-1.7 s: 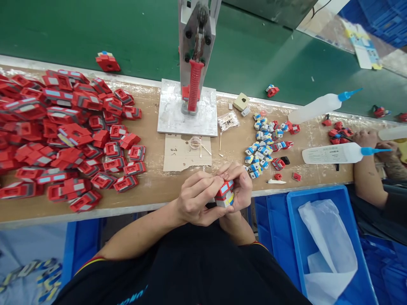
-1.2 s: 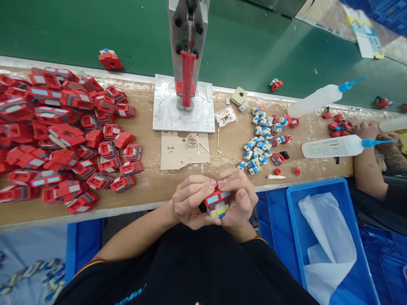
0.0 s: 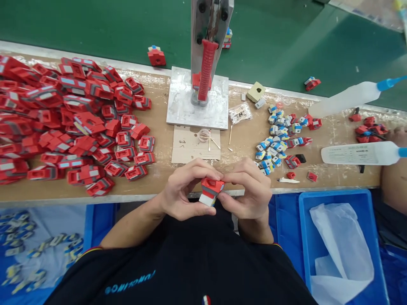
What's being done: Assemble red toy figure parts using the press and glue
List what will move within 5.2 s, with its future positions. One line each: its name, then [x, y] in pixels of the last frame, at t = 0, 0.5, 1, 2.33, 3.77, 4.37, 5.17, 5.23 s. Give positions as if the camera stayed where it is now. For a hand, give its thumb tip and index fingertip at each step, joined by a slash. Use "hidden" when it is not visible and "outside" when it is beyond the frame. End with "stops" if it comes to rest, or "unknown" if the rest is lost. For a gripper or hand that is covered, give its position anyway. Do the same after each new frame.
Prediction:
red toy figure with white, yellow and blue part: hidden [213, 188] [210, 187] hidden [215, 165] hidden hidden hidden
left hand: [221, 220]/[222, 181] [219, 216]/[223, 181] [213, 220]/[216, 183] [210, 207]/[205, 167] unknown
right hand: [216, 190]/[217, 185] [209, 191]/[217, 187] [205, 193]/[213, 188] [213, 203]/[219, 161] [202, 180]/[208, 160] [212, 193]/[220, 161] [205, 197]/[209, 168] [206, 195]/[208, 168]

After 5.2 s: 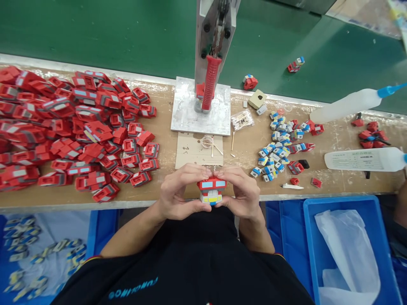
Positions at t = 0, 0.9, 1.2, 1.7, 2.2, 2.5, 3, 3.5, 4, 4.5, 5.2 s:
red toy figure with white, yellow and blue part: [212, 191] [256, 73] stops
red toy body shell: hidden hidden hidden hidden hidden [127, 107] [113, 88] [191, 144] [193, 148] [191, 148] [189, 144]
wooden cotton swab: [216, 148] [216, 148] [216, 148] [216, 148] [215, 147] [215, 147] [210, 144] [218, 142] [204, 146] [208, 145] [214, 145]
left hand: [213, 214]/[211, 177] [163, 134]/[155, 112] [156, 121]/[156, 106] [206, 104]/[210, 88] [130, 112]/[139, 100] [138, 117]/[139, 105] [119, 97]/[117, 82] [200, 151]/[195, 138] [202, 154]/[200, 141] [200, 153]/[198, 141] [194, 149]/[194, 139]
right hand: [210, 202]/[212, 176] [253, 85]/[255, 77] [243, 83]/[243, 74] [216, 128]/[217, 114] [217, 146]/[215, 139] [213, 149]/[212, 143] [206, 140]/[204, 143] [223, 134]/[230, 138] [204, 139]/[211, 144] [210, 139]/[214, 144] [214, 137]/[219, 141]

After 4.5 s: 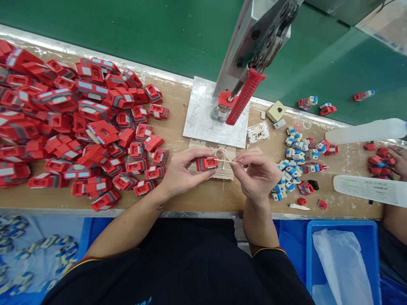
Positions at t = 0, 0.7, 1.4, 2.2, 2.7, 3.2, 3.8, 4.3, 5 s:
red toy body shell: [207, 164] [203, 158] [204, 158] [193, 147] [203, 153] [212, 166] [213, 165] [212, 159] [220, 182]
white, yellow and blue toy part: hidden hidden hidden hidden [254, 195] [248, 168] [229, 175] [225, 169] [220, 199]
left hand: [215, 170]/[215, 157] [208, 163]/[210, 153] [208, 164]/[211, 154] [203, 154]/[192, 136] [211, 164]/[199, 144] [221, 176]/[217, 157] [216, 179]/[225, 155] [220, 177]/[220, 159] [217, 207]/[222, 174]
right hand: [232, 160]/[237, 166] [236, 157]/[241, 162] [227, 159]/[231, 164] [285, 177]/[286, 173] [252, 198]/[250, 192] [247, 178]/[246, 159] [219, 177]/[228, 169] [215, 171]/[228, 173] [217, 219]/[218, 170]

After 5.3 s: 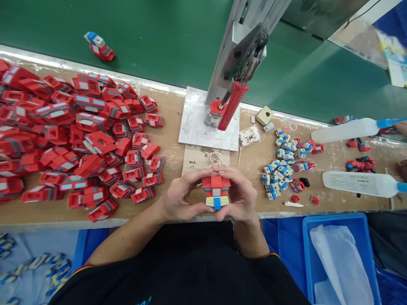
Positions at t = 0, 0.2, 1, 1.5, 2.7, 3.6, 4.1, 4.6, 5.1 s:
red toy figure with white, yellow and blue part: [216, 109] [216, 109] [216, 109] [216, 109] [216, 109] [216, 109] [216, 109] [205, 112] [230, 145]
red toy body shell: [216, 184] [216, 182] [213, 180] [215, 182] [236, 198] [220, 186] [207, 121] [197, 124] [209, 165]
white, yellow and blue toy part: [217, 202] [216, 201] [212, 197] [213, 199] [237, 216] [219, 202] [208, 131] [190, 136] [197, 177]
press lever with red grip: [231, 106] [231, 106] [231, 106] [231, 106] [231, 106] [231, 106] [235, 113] hidden [230, 106]
left hand: [213, 216]/[209, 171] [213, 219]/[212, 170] [213, 211]/[216, 166] [215, 216]/[216, 166] [241, 220]/[243, 196] [224, 204]/[222, 180] [206, 139]/[214, 124] [190, 148]/[198, 127] [201, 192]/[215, 166]
right hand: [209, 224]/[219, 174] [211, 220]/[225, 189] [201, 204]/[211, 202] [203, 211]/[212, 207] [223, 231]/[238, 182] [241, 210]/[229, 172] [232, 154]/[216, 143] unknown

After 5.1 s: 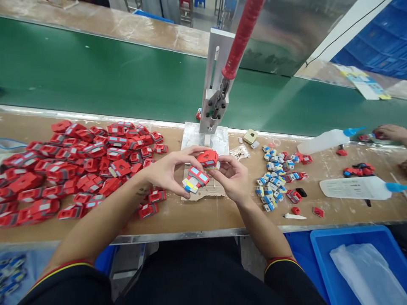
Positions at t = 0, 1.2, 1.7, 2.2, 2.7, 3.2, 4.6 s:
red toy figure with white, yellow and blue part: [208, 158] [249, 163] [248, 118] [280, 132] stops
red toy body shell: [198, 175] [174, 150] [154, 161] [171, 141] [200, 132] [208, 133] [207, 134]
white, yellow and blue toy part: [190, 186] [170, 161] [157, 173] hidden hidden hidden hidden
press lever with red grip: [242, 38] [242, 38] [242, 38] [242, 38] [254, 14] [253, 24] [225, 136]
left hand: [194, 197]/[203, 176] [175, 163]/[169, 147] [165, 169]/[155, 155] [182, 154]/[174, 136] [201, 142]/[202, 127] [209, 144]/[210, 130] [209, 143]/[211, 130]
right hand: [205, 171]/[211, 160] [250, 172]/[255, 165] [247, 119]/[247, 105] [214, 171]/[202, 150] outside/[230, 17] outside/[232, 20] [219, 146]/[226, 134]

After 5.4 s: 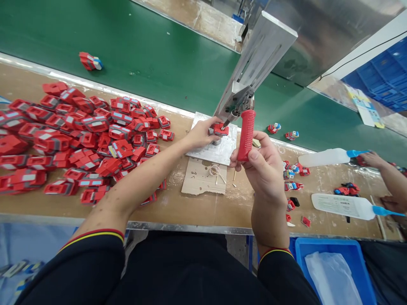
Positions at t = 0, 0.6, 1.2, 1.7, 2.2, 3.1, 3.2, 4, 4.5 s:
red toy body shell: [166, 135] [166, 135] [166, 135] [166, 135] [170, 134] [195, 157] [198, 158] [207, 169] [209, 172]
wooden cotton swab: [221, 176] [221, 176] [221, 176] [221, 176] [223, 176] [223, 169] [228, 169] [232, 168] [227, 171]
press lever with red grip: [246, 136] [244, 138] [237, 138] [229, 132] stops
left hand: [218, 139]/[223, 126] [220, 139]/[223, 123] [218, 139]/[222, 127] [218, 138]/[222, 125] [175, 138]/[178, 135] [200, 156]/[196, 149] [201, 159]/[197, 150] [202, 162]/[206, 163] [213, 183]/[209, 168]
right hand: [247, 150]/[247, 138] [246, 148]/[241, 137] [230, 151]/[226, 141] [219, 143]/[217, 135] [221, 179]/[221, 175] [226, 168]/[226, 170] [234, 166]/[236, 167] [242, 164]/[244, 167] [235, 170]/[239, 172]

